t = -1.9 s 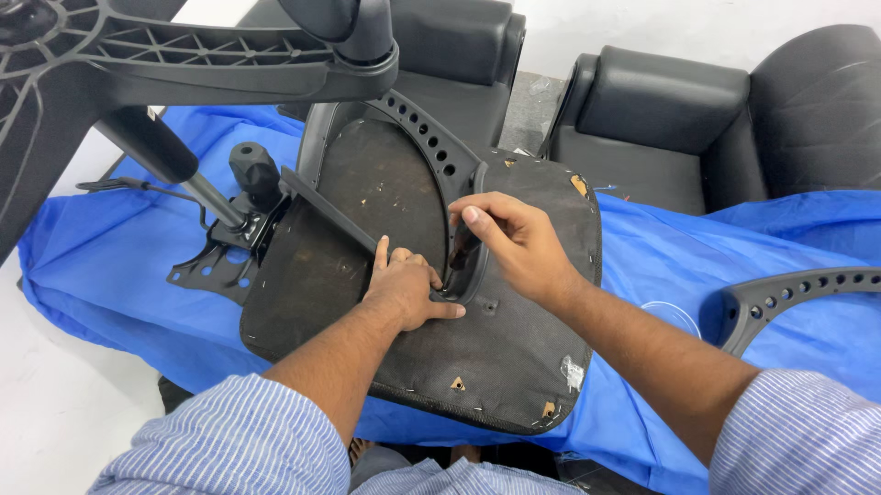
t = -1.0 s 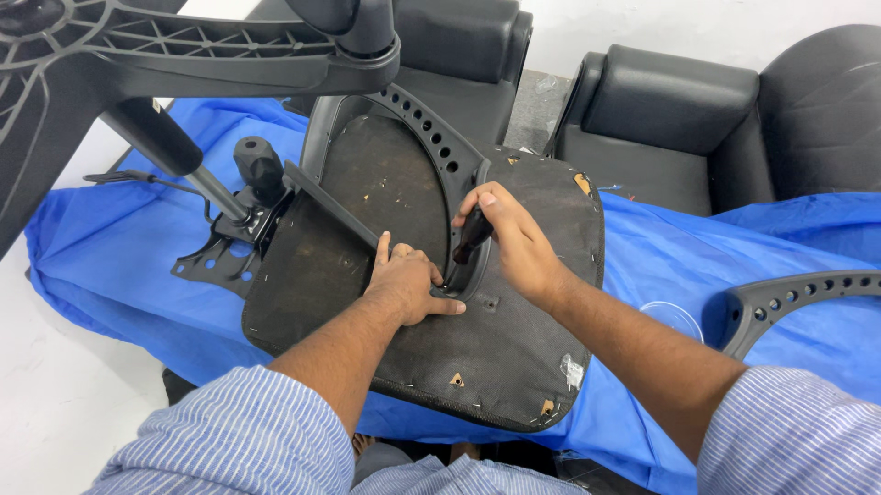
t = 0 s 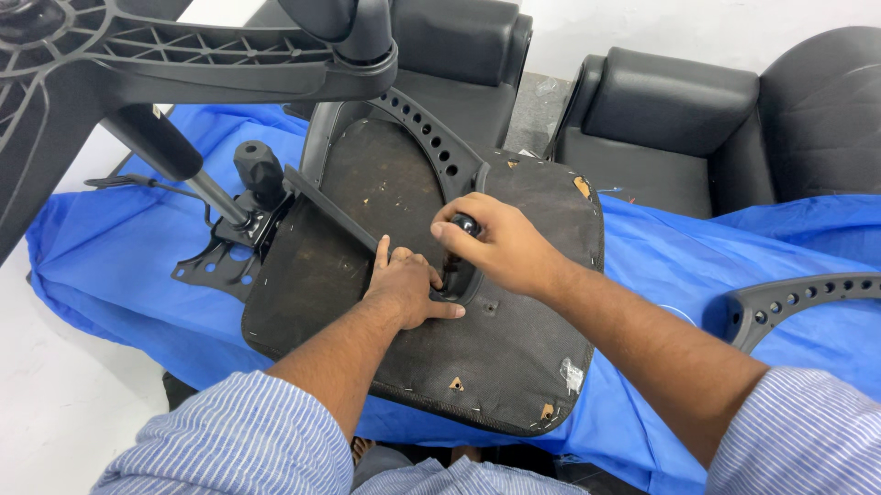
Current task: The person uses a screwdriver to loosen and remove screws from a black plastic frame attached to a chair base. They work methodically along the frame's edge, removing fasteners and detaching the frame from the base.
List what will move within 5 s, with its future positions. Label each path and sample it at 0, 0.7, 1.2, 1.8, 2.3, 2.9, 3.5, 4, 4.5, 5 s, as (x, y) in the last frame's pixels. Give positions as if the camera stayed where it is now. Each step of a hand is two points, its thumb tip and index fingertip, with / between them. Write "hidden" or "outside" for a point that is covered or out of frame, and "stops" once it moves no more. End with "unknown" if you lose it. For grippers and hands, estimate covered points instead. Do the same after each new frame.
right hand: (440, 233)/(439, 231) (477, 265)/(461, 257) (471, 265)/(474, 248) (454, 249)/(457, 232) (459, 270)/(457, 256) (454, 247)/(465, 232) (448, 242)/(463, 225) (459, 260)/(465, 244) (459, 254)/(480, 239) (452, 251)/(466, 237)

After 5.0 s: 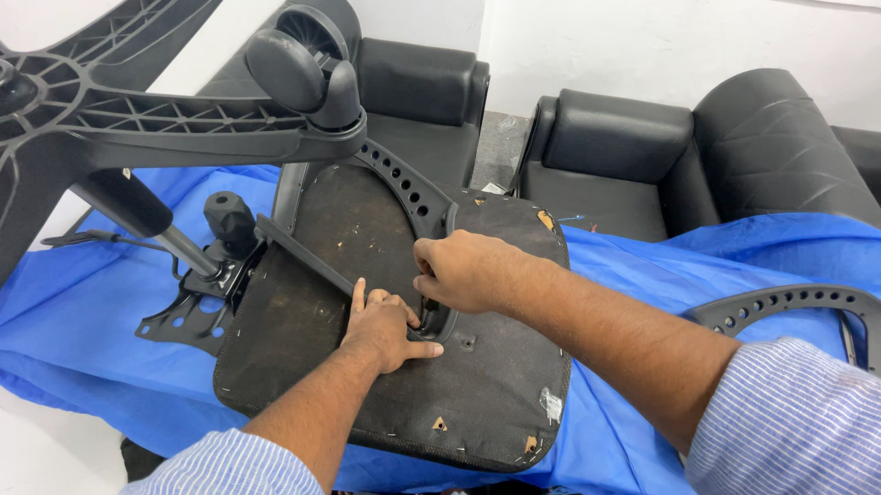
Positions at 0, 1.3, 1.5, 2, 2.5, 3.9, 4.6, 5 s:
right hand: (424, 288)/(437, 273) (425, 286)/(432, 263) (428, 300)/(432, 279) (424, 286)/(436, 269) (419, 271)/(444, 248) (425, 298)/(426, 275) (432, 298)/(432, 279) (420, 282)/(430, 265)

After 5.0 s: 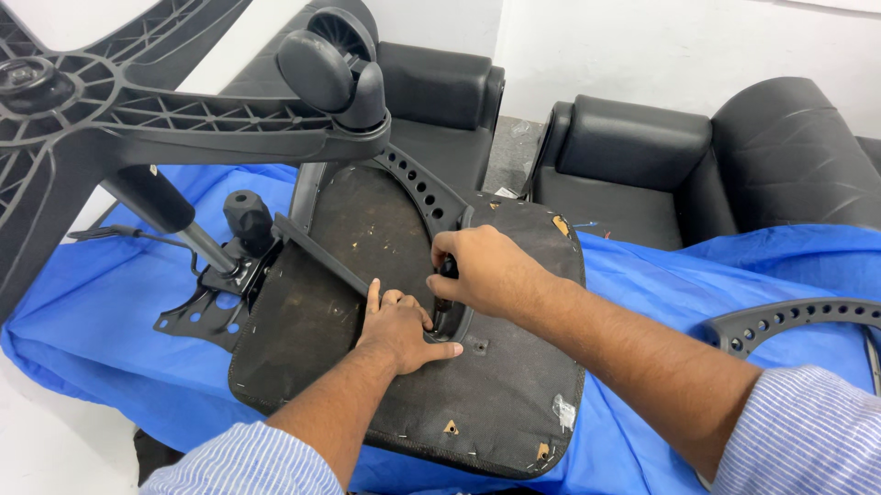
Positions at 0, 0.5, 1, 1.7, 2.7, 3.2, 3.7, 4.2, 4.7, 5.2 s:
black-handled screwdriver: (445, 289) (448, 288) (448, 295) (442, 302) (437, 289) (436, 283) (445, 277) (440, 283) (423, 294) (421, 293)
left hand: (463, 355)/(425, 328) (463, 356)/(425, 328) (463, 356)/(425, 327) (460, 354)/(425, 328) (460, 354)/(423, 328) (461, 352)/(425, 328) (461, 353)/(424, 330) (460, 354)/(424, 331) (458, 354)/(430, 303) (460, 354)/(428, 314)
right hand: (436, 283)/(445, 266) (442, 291)/(448, 275) (445, 288)/(460, 274) (430, 278)/(440, 269) (426, 278)/(423, 258) (424, 244)/(422, 258) (443, 238)/(430, 249) (435, 241)/(429, 254) (398, 291)/(401, 300) (399, 288)/(397, 297)

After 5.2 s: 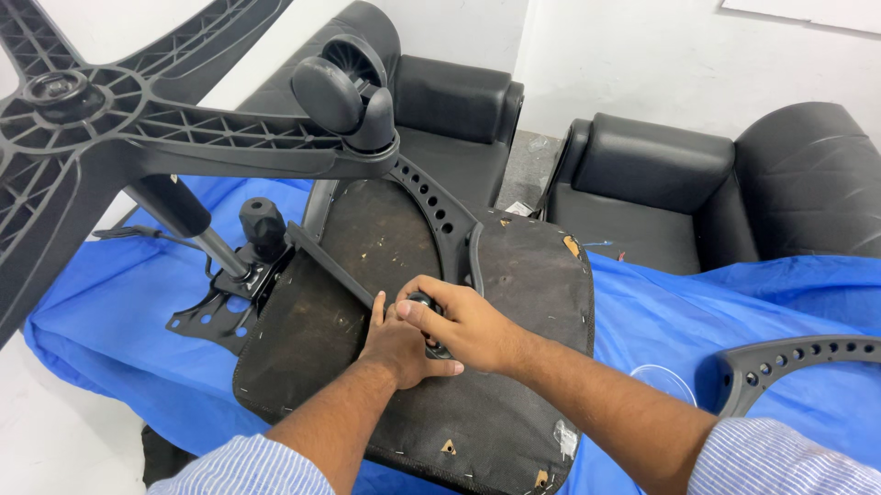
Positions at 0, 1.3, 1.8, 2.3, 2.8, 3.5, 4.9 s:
black-handled screwdriver: (425, 312) (426, 306) (445, 302) (449, 299) (460, 291) (472, 309) (467, 303)
left hand: (464, 373)/(434, 331) (463, 376)/(425, 353) (463, 376)/(427, 348) (450, 379)/(425, 345) stops
right hand: (404, 308)/(402, 315) (411, 306)/(411, 301) (423, 305)/(433, 284) (431, 302)/(444, 268) (453, 299)/(463, 256) (465, 312)/(470, 290) (458, 312)/(460, 287)

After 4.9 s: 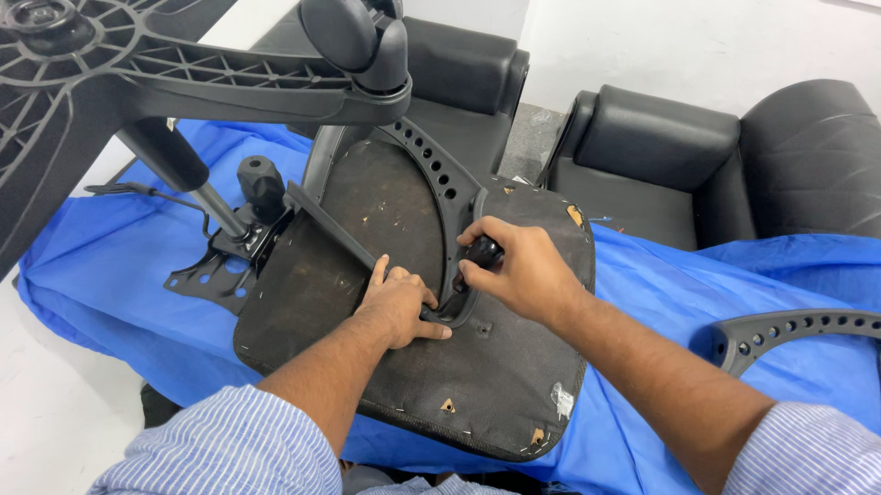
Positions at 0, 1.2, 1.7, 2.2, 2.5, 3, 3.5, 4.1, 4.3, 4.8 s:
right hand: (465, 269)/(468, 245) (474, 272)/(477, 245) (463, 266)/(473, 249) (471, 266)/(487, 257) (470, 288)/(472, 272) (468, 270)/(474, 251) (459, 254)/(474, 245) (461, 254)/(465, 236) (464, 262)/(470, 239) (460, 252)/(479, 245)

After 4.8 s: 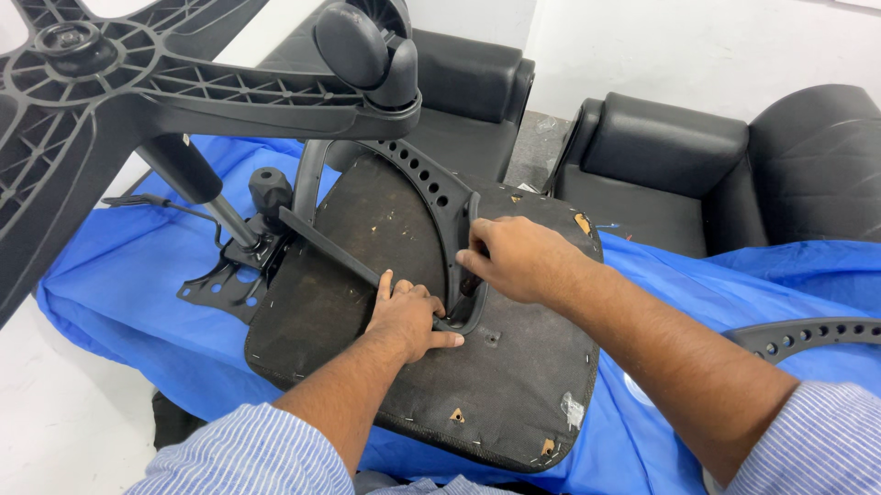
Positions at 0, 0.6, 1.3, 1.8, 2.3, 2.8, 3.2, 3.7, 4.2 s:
right hand: (467, 262)/(486, 255) (456, 286)/(467, 262) (467, 265)/(473, 263) (479, 265)/(491, 255) (479, 267)/(503, 263) (485, 291)/(485, 272) (475, 299)/(479, 276) (471, 285)/(479, 261) (459, 295)/(464, 272)

